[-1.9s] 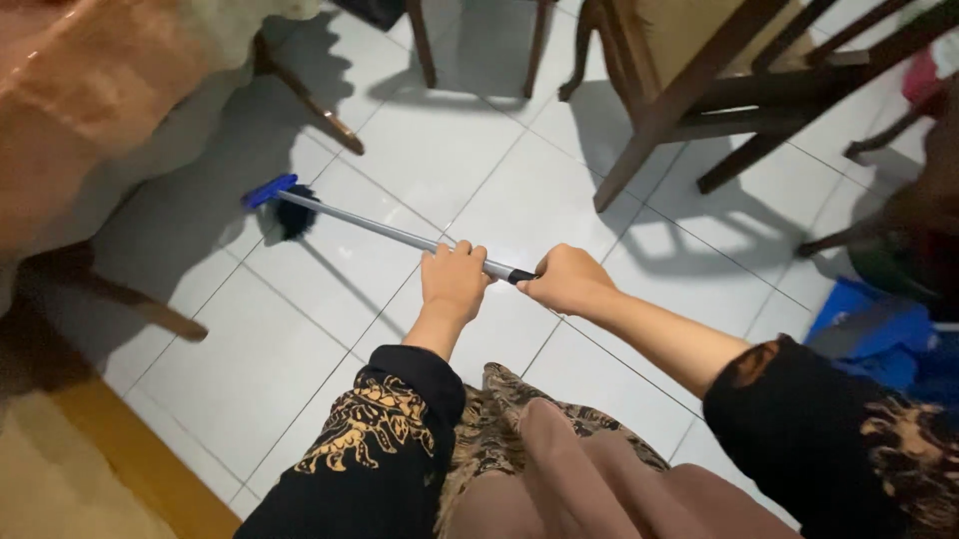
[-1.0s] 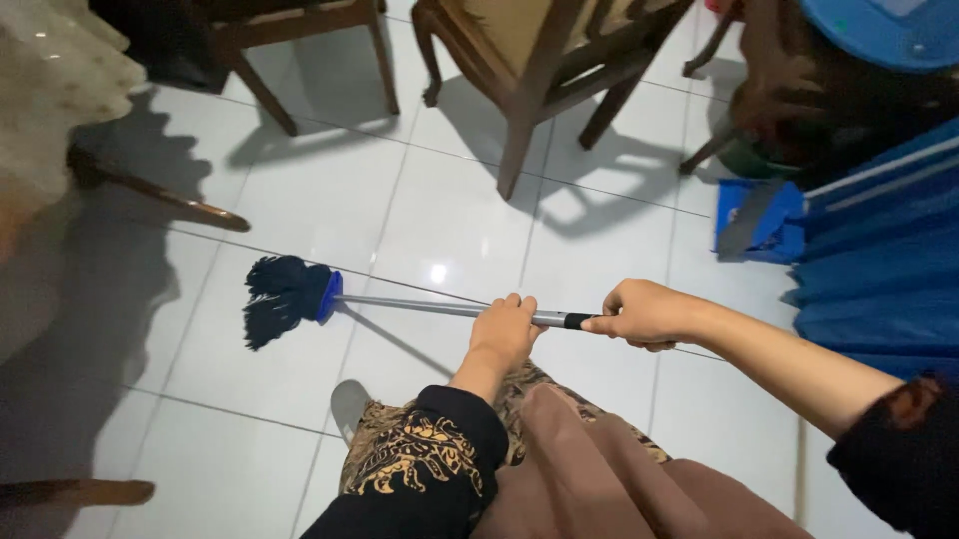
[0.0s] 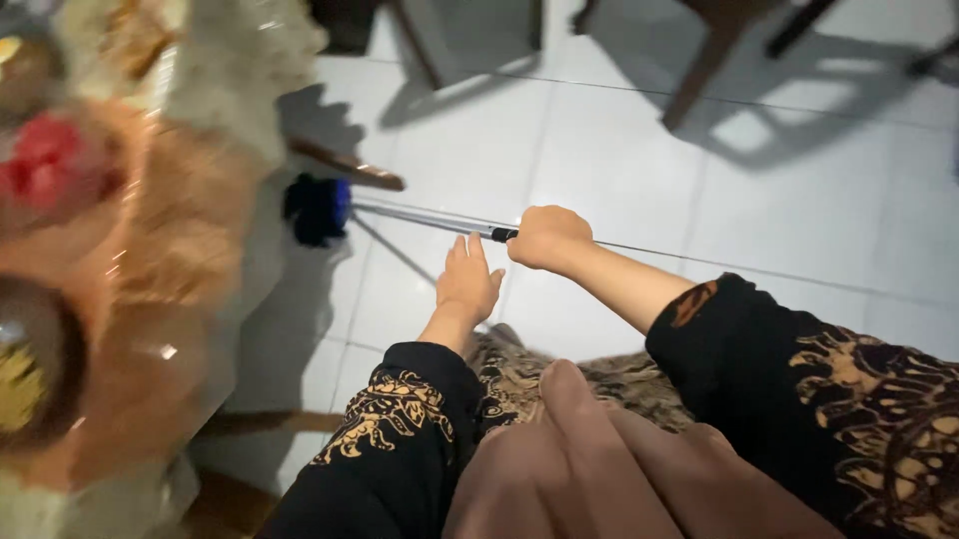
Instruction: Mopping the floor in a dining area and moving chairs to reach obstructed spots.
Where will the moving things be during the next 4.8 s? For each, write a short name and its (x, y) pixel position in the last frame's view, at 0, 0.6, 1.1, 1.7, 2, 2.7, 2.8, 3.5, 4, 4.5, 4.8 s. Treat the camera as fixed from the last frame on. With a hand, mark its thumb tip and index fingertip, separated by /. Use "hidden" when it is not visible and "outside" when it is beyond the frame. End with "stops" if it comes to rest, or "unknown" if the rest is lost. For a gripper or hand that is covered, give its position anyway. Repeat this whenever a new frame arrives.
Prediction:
string mop with blue head and silver handle: (408, 216) (669, 272) (621, 215) (347, 146) (274, 149) (504, 181) (552, 206) (534, 199) (306, 134) (287, 125) (432, 148)
left hand: (501, 276)/(473, 232) (813, 330)/(805, 312) (752, 268)/(744, 251) (438, 206)/(438, 186) (355, 203)/(350, 185) (610, 232)/(600, 212) (670, 255)/(659, 238) (620, 267)/(615, 252) (381, 198)/(375, 170) (356, 194)/(349, 153) (514, 209)/(500, 188)
right hand: (520, 248)/(537, 257) (899, 351)/(931, 355) (821, 270)/(846, 295) (449, 199)/(474, 213) (347, 198)/(374, 215) (642, 235)/(655, 243) (711, 262)/(724, 269) (655, 276)/(678, 297) (386, 192)/(414, 202) (362, 176)/(378, 181) (526, 210)/(543, 217)

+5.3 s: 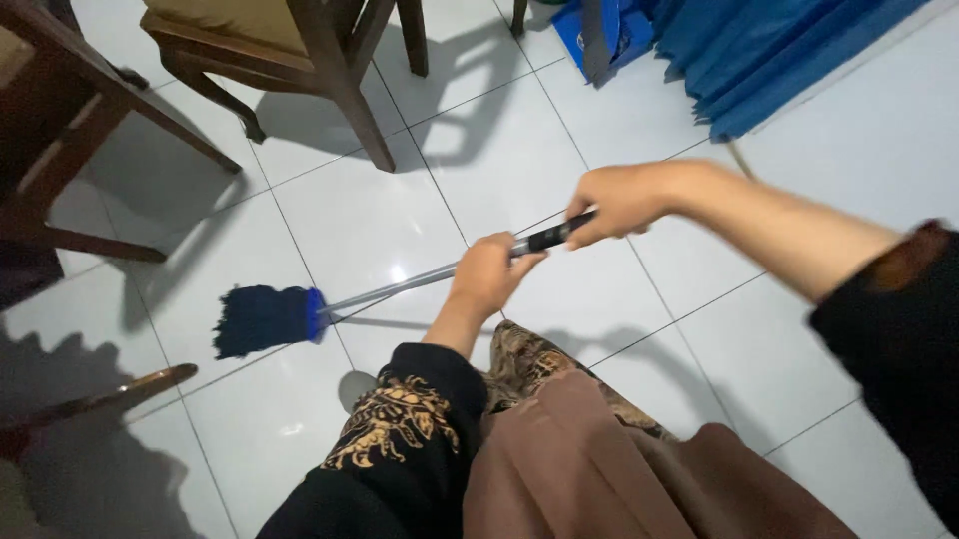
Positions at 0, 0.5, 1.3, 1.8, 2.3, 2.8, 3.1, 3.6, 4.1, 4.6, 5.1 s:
string mop with blue head and silver handle: (397, 287) (330, 337) (104, 467) (247, 371) (392, 329) (205, 409) (108, 448) (208, 399) (443, 367) (360, 407) (161, 489)
left hand: (545, 255)/(512, 260) (451, 271)/(427, 283) (203, 443)/(167, 433) (375, 319)/(358, 317) (515, 279)/(497, 276) (314, 376)/(299, 359) (223, 448)/(216, 427) (318, 397)/(305, 376) (558, 320)/(535, 318) (450, 344)/(439, 334) (260, 444)/(234, 420)
right hand: (576, 250)/(585, 244) (466, 266)/(477, 254) (186, 457)/(219, 442) (383, 318)/(395, 303) (538, 258)/(557, 245) (318, 361)/(348, 353) (203, 455)/(233, 446) (337, 398)/(357, 390) (593, 279)/(611, 285) (476, 282)/(489, 300) (238, 411)/(273, 402)

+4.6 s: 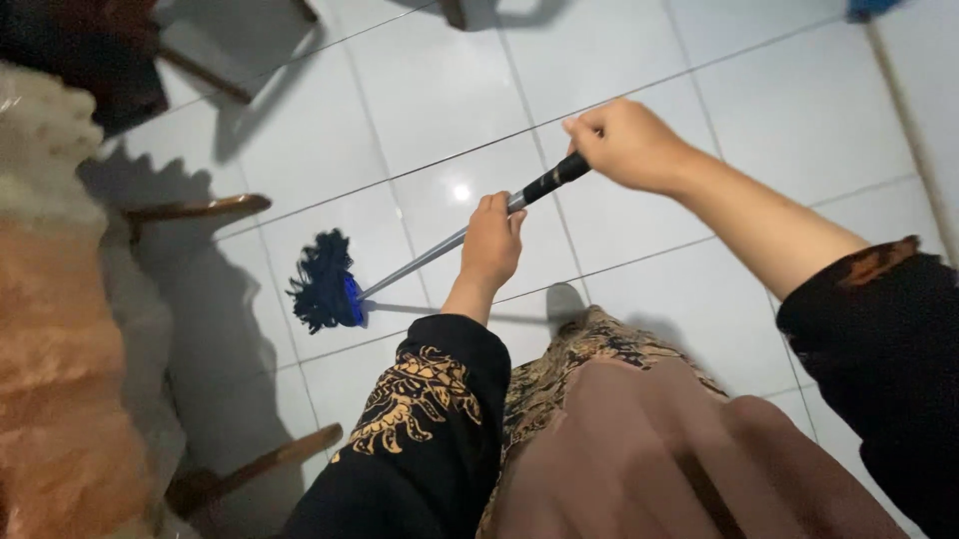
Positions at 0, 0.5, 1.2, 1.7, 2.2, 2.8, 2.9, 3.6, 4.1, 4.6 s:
string mop with blue head and silver handle: (423, 260) (238, 312) (267, 313) (502, 304) (383, 314) (198, 361) (200, 352) (400, 349) (388, 356) (229, 360)
left hand: (522, 212)/(511, 201) (325, 291)/(302, 265) (380, 290)/(367, 269) (654, 279)/(633, 268) (493, 286)/(480, 268) (287, 365)/(273, 342) (288, 369)/(270, 334) (510, 318)/(496, 313) (494, 330)/(486, 318) (314, 376)/(304, 344)
right hand: (568, 126)/(578, 156) (305, 248)/(338, 248) (391, 283)/(402, 272) (734, 251)/(738, 249) (526, 264)/(531, 258) (279, 367)/(295, 359) (280, 362)/(298, 355) (566, 309)/(589, 290) (551, 313)/(575, 299) (320, 339)/(352, 337)

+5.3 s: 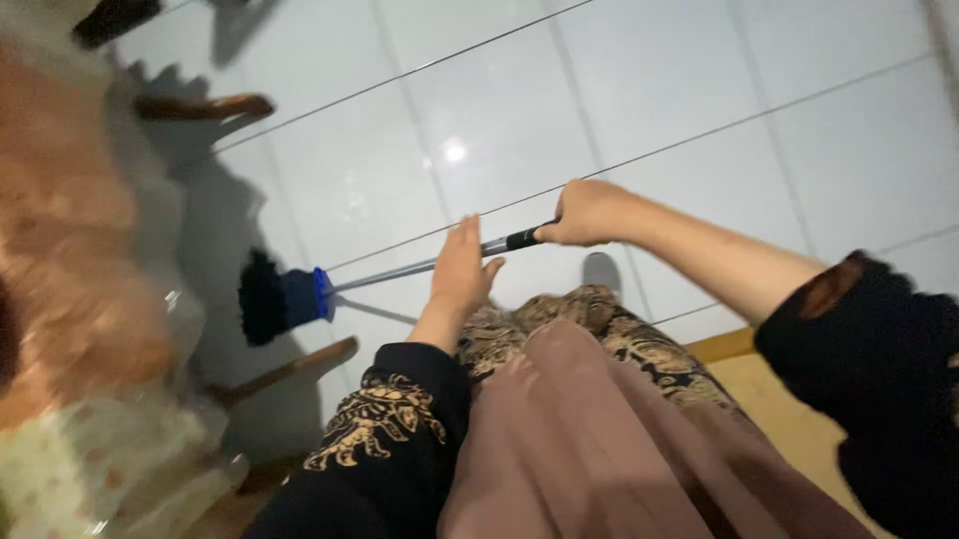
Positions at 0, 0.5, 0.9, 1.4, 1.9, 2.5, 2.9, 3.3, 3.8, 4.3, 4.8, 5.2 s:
string mop with blue head and silver handle: (387, 275) (539, 279) (430, 294) (248, 369) (270, 343) (548, 288) (564, 282) (352, 321) (281, 327) (422, 297) (632, 298) (547, 320)
left hand: (499, 261)/(470, 215) (685, 237)/(664, 231) (540, 265)/(530, 261) (349, 354)/(334, 341) (385, 320)/(368, 297) (727, 241)/(697, 235) (743, 246)/(714, 243) (467, 302)/(454, 297) (368, 346)/(342, 309) (555, 280)/(534, 248) (806, 271)/(767, 267) (671, 276)/(649, 274)
right hand: (540, 237)/(579, 242) (777, 204)/(816, 196) (591, 249)/(611, 250) (351, 356)/(379, 344) (374, 313)/(409, 311) (767, 218)/(805, 207) (788, 221)/(824, 230) (474, 290)/(514, 301) (365, 329)/(395, 337) (591, 260)/(627, 252) (929, 264)/(953, 244) (745, 270)/(761, 255)

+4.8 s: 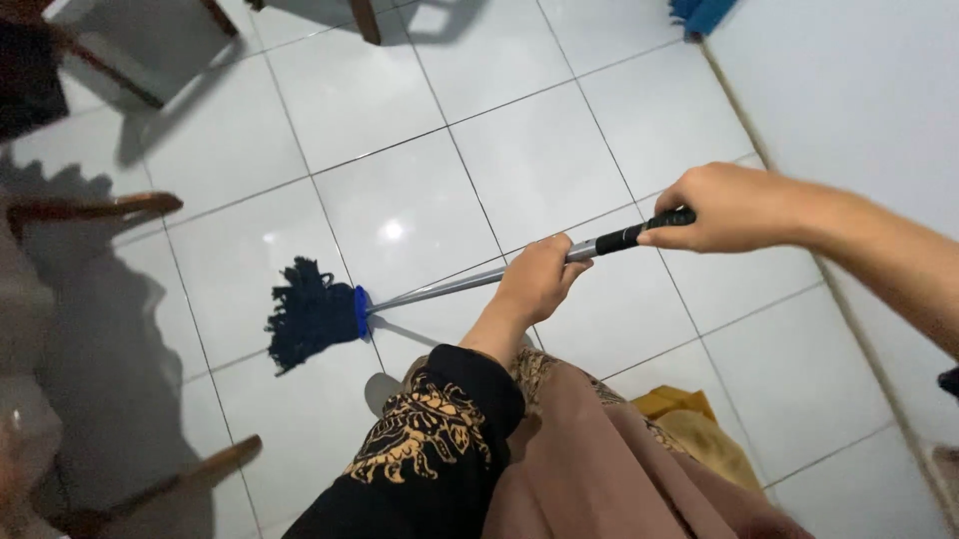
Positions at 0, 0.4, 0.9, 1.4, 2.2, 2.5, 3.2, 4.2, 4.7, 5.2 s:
string mop with blue head and silver handle: (447, 289) (372, 313) (187, 361) (224, 385) (338, 445) outside outside (292, 467) (148, 513) outside
left hand: (590, 264)/(565, 263) (490, 273)/(474, 273) (315, 382)/(290, 337) (356, 365)/(340, 336) (446, 360)/(441, 362) (343, 467)/(334, 461) outside (419, 357)/(401, 364) (274, 424)/(255, 423) (142, 524)/(73, 523)
right hand: (651, 245)/(676, 233) (526, 255)/(546, 246) (315, 372)/(339, 363) (375, 359)/(391, 346) (478, 366)/(483, 348) (348, 495)/(365, 472) outside/(191, 538) (416, 365)/(437, 341) (268, 423)/(299, 404) (100, 518)/(137, 495)

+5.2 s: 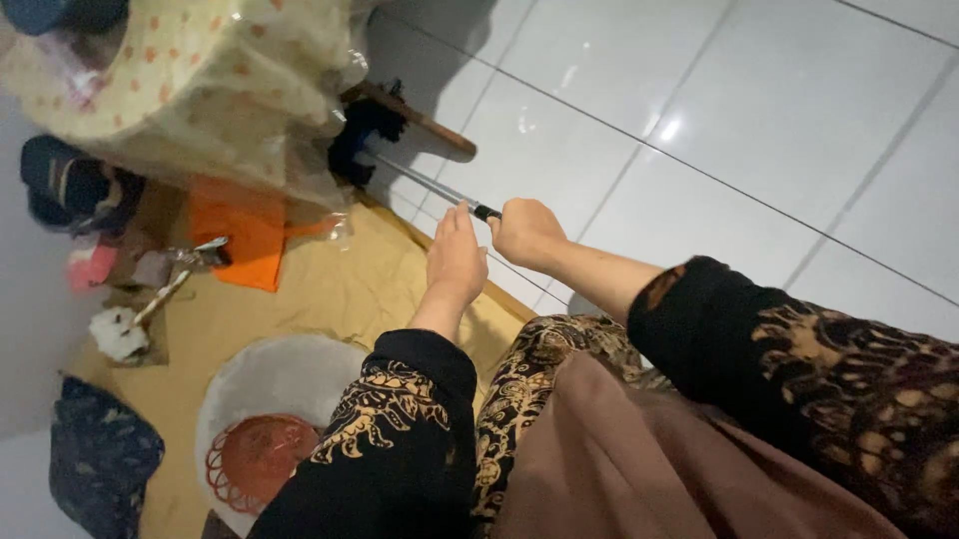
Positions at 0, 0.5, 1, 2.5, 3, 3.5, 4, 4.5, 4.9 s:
string mop with blue head and silver handle: (415, 177) (453, 187) (548, 262) (465, 295) (461, 284) (599, 381) (450, 323) (335, 240) (342, 246)
left hand: (480, 251)/(460, 202) (497, 272)/(490, 218) (649, 342)/(657, 324) (548, 343)/(552, 329) (556, 324)/(550, 299) (764, 426)/(761, 405) (572, 348)/(571, 340) (390, 312)/(399, 265) (429, 299)/(419, 258)
right hand: (488, 223)/(508, 234) (559, 263)/(572, 272) (724, 386)/(734, 389) (590, 377)/(602, 375) (598, 340)/(607, 340) (872, 469)/(867, 444) (622, 376)/(638, 362) (413, 290)/(431, 288) (445, 293)/(459, 292)

